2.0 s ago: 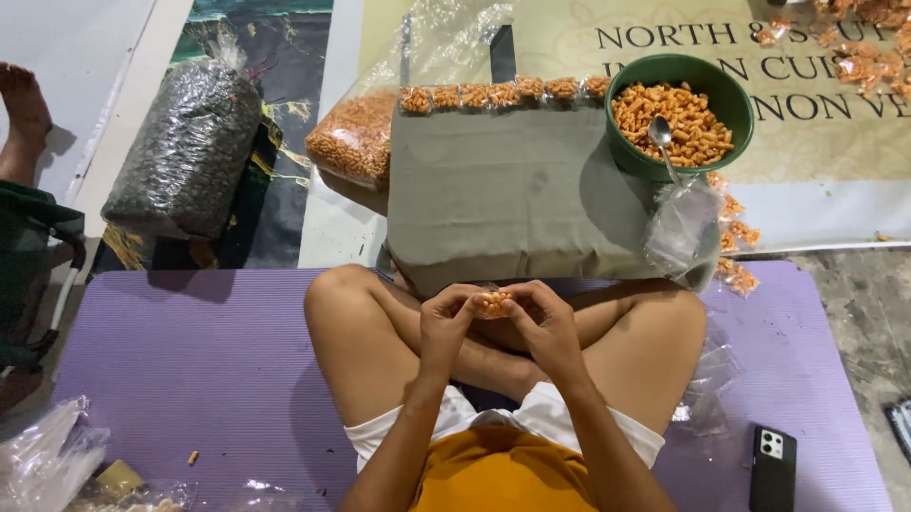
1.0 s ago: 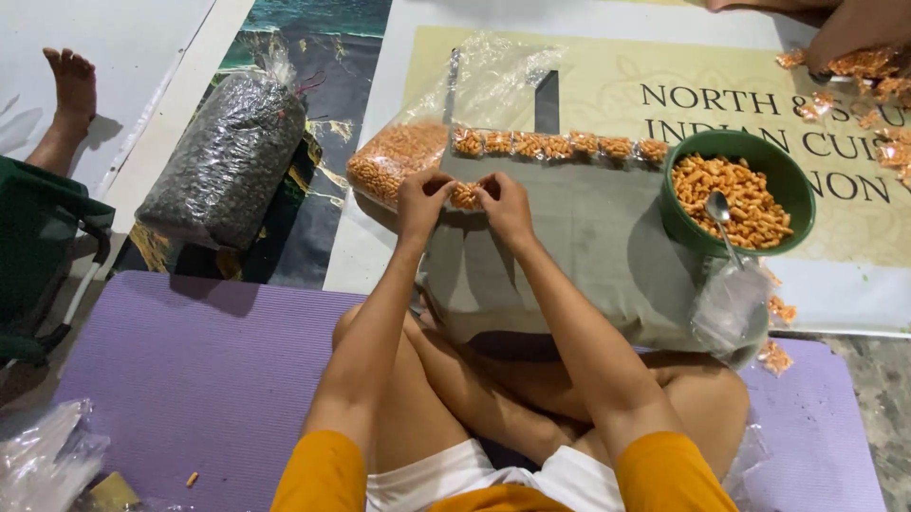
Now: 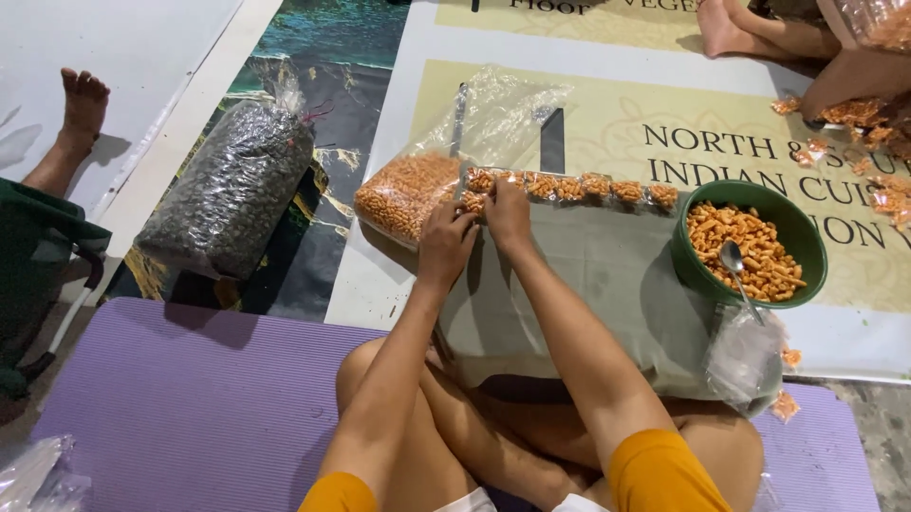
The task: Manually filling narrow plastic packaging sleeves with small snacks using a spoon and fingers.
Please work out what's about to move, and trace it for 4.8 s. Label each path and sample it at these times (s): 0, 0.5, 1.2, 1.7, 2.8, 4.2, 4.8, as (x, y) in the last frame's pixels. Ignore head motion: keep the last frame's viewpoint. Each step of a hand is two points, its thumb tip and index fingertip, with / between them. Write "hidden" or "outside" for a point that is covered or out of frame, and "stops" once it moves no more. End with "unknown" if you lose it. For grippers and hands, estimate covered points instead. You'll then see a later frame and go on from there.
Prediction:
narrow clear plastic sleeve: hidden hidden hidden hidden (597, 406) (552, 398) (554, 392)
left hand: (478, 227)/(475, 218) (471, 231)/(476, 220) (472, 234)/(474, 216) (503, 275)/(505, 268) (559, 418)/(568, 378) (546, 405)/(548, 401) (536, 394)/(533, 392)
right hand: (486, 198)/(491, 196) (479, 217)/(484, 207) (508, 249)/(504, 234) (705, 379)/(711, 374) (626, 407)/(615, 413) (568, 409)/(572, 411) (579, 410)/(577, 402)

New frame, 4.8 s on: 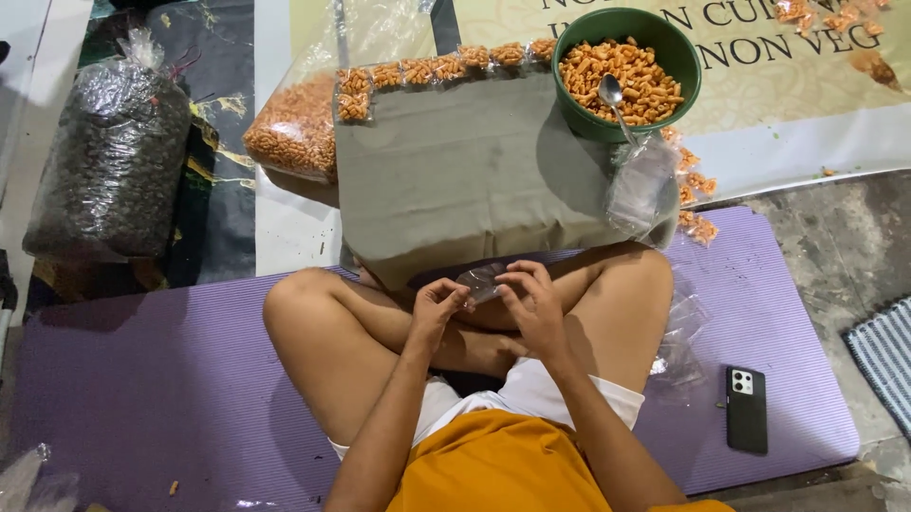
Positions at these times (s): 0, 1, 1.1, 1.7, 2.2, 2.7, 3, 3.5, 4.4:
narrow clear plastic sleeve: (481, 282) (485, 179) (493, 165) (482, 149) (478, 141) stops
metal spoon: (619, 115) (619, 115) (619, 115) (658, 100) (651, 106) (643, 110) (633, 115) (644, 104) (640, 108)
left hand: (469, 290)/(468, 290) (470, 176)/(469, 182) (476, 165)/(473, 171) (464, 152)/(460, 160) (460, 147)/(459, 156) stops
right hand: (499, 289)/(497, 282) (636, 179)/(641, 168) (630, 158)/(654, 134) (675, 105)/(660, 109) (707, 96)/(678, 101) (712, 99)/(681, 104) (702, 104)/(676, 109) (718, 93)/(692, 97) (703, 96)/(673, 103)

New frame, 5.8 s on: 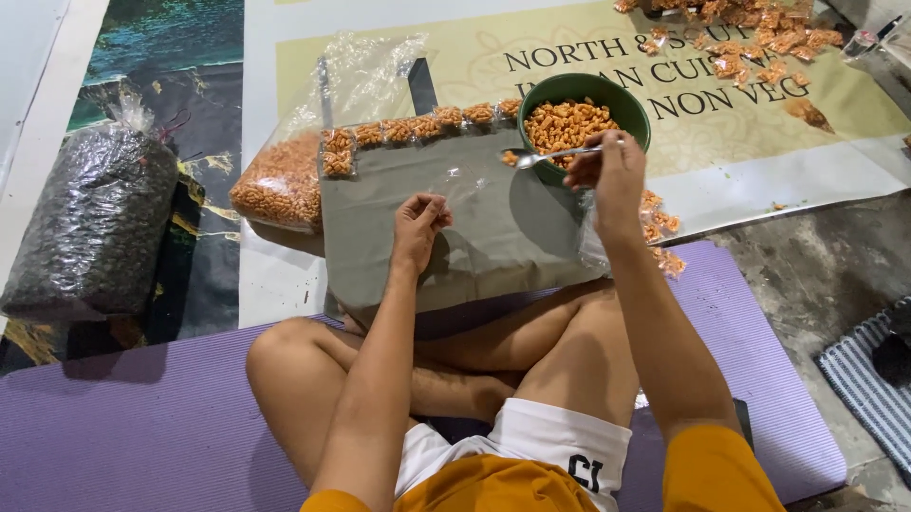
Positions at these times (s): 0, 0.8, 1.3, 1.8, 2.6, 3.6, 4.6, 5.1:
narrow clear plastic sleeve: (458, 188) (450, 204) stops
metal spoon: (552, 154) (475, 184) (483, 181) (615, 139) (586, 157) (522, 158) hidden hidden
orange snack piece: hidden hidden hidden hidden hidden (531, 190) (531, 190) (505, 179)
right hand: (614, 133)/(590, 140) (485, 184)/(475, 183) (500, 176)/(491, 179) (651, 120)/(636, 130) (636, 142)/(616, 149) (574, 135)/(555, 143) (594, 128)/(575, 151) (538, 199)/(532, 191)

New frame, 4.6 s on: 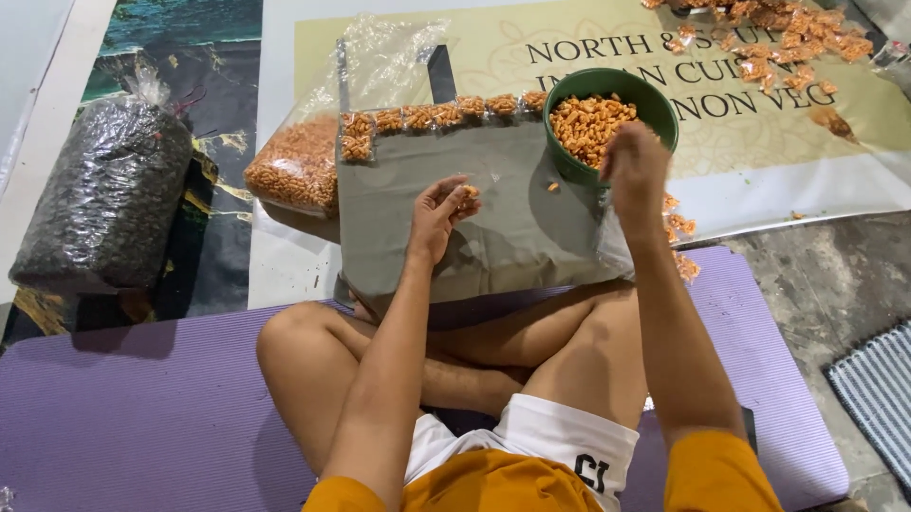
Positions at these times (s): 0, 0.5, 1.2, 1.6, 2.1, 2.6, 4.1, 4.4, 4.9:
metal spoon: hidden hidden hidden hidden (639, 118) (611, 143) (489, 171) (546, 155) (541, 185)
orange snack piece: (552, 186) (527, 175) (489, 157) (474, 178) hidden hidden hidden hidden hidden
right hand: (623, 126)/(601, 149) (554, 196)/(549, 188) (492, 165)/(494, 158) (507, 150)/(506, 151) (669, 84)/(657, 86) (633, 129)/(620, 142) (497, 168)/(493, 173) (561, 149)/(552, 159) (563, 179)/(552, 185)

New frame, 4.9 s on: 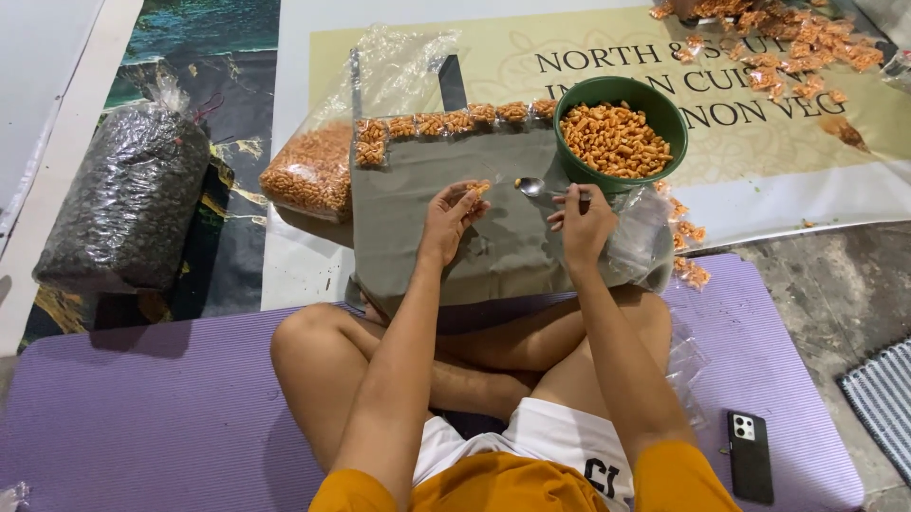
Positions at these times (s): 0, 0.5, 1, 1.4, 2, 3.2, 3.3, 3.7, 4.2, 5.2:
metal spoon: (554, 192) (539, 190) (534, 167) (504, 169) (482, 184) (614, 152) (614, 155) (629, 155) (628, 162) (614, 160)
orange snack piece: (518, 183) (505, 183) (498, 169) hidden hidden hidden hidden hidden hidden hidden
left hand: (474, 191)/(476, 184) (472, 190)/(473, 183) (463, 186)/(467, 178) (450, 182)/(461, 176) (462, 189)/(463, 179) stops
right hand: (575, 186)/(564, 192) (569, 182)/(557, 189) (566, 152)/(554, 164) (511, 171)/(509, 172) (491, 178)/(493, 181) (648, 139)/(632, 149) (648, 143)/(631, 150) (673, 145)/(661, 151) (666, 150)/(650, 158) (645, 157)/(630, 160)

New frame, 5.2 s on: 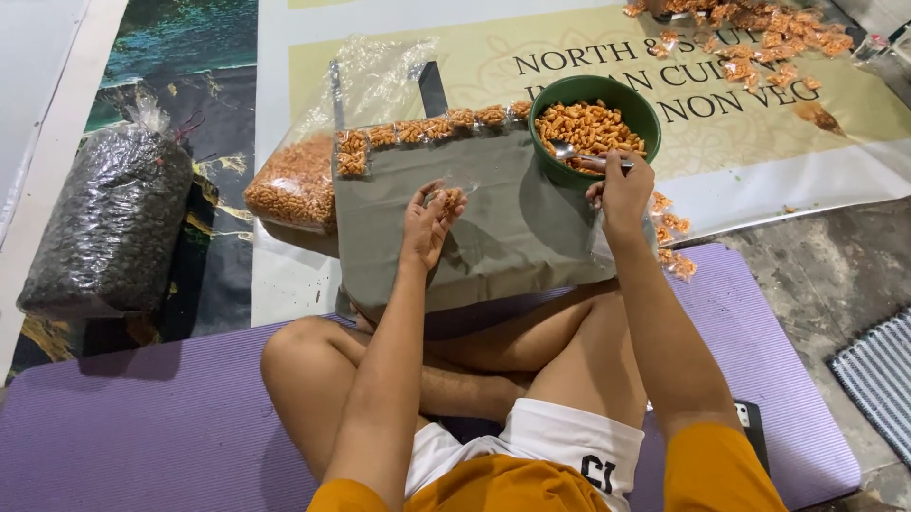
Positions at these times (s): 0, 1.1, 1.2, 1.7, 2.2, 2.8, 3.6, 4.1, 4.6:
narrow clear plastic sleeve: (453, 198) (454, 199) (453, 199) (452, 200) (447, 196) (447, 197) (444, 203) (475, 219) (492, 288)
metal spoon: (589, 156) (539, 158) (520, 163) (508, 168) (466, 175) (473, 168) (598, 169) (595, 155) (595, 155)
left hand: (440, 194)/(438, 184) (435, 190)/(438, 185) (434, 191)/(438, 185) (434, 192)/(440, 183) (432, 187)/(438, 182) (433, 188)/(436, 182) (431, 191)/(434, 187) (461, 206)/(464, 207) (488, 279)/(489, 275)
right hand: (618, 152)/(605, 156) (574, 144)/(566, 151) (552, 147)/(544, 155) (538, 152)/(526, 163) (467, 167)/(468, 169) (477, 165)/(479, 171) (619, 177)/(619, 173) (516, 261)/(515, 250) (493, 282)/(492, 277)

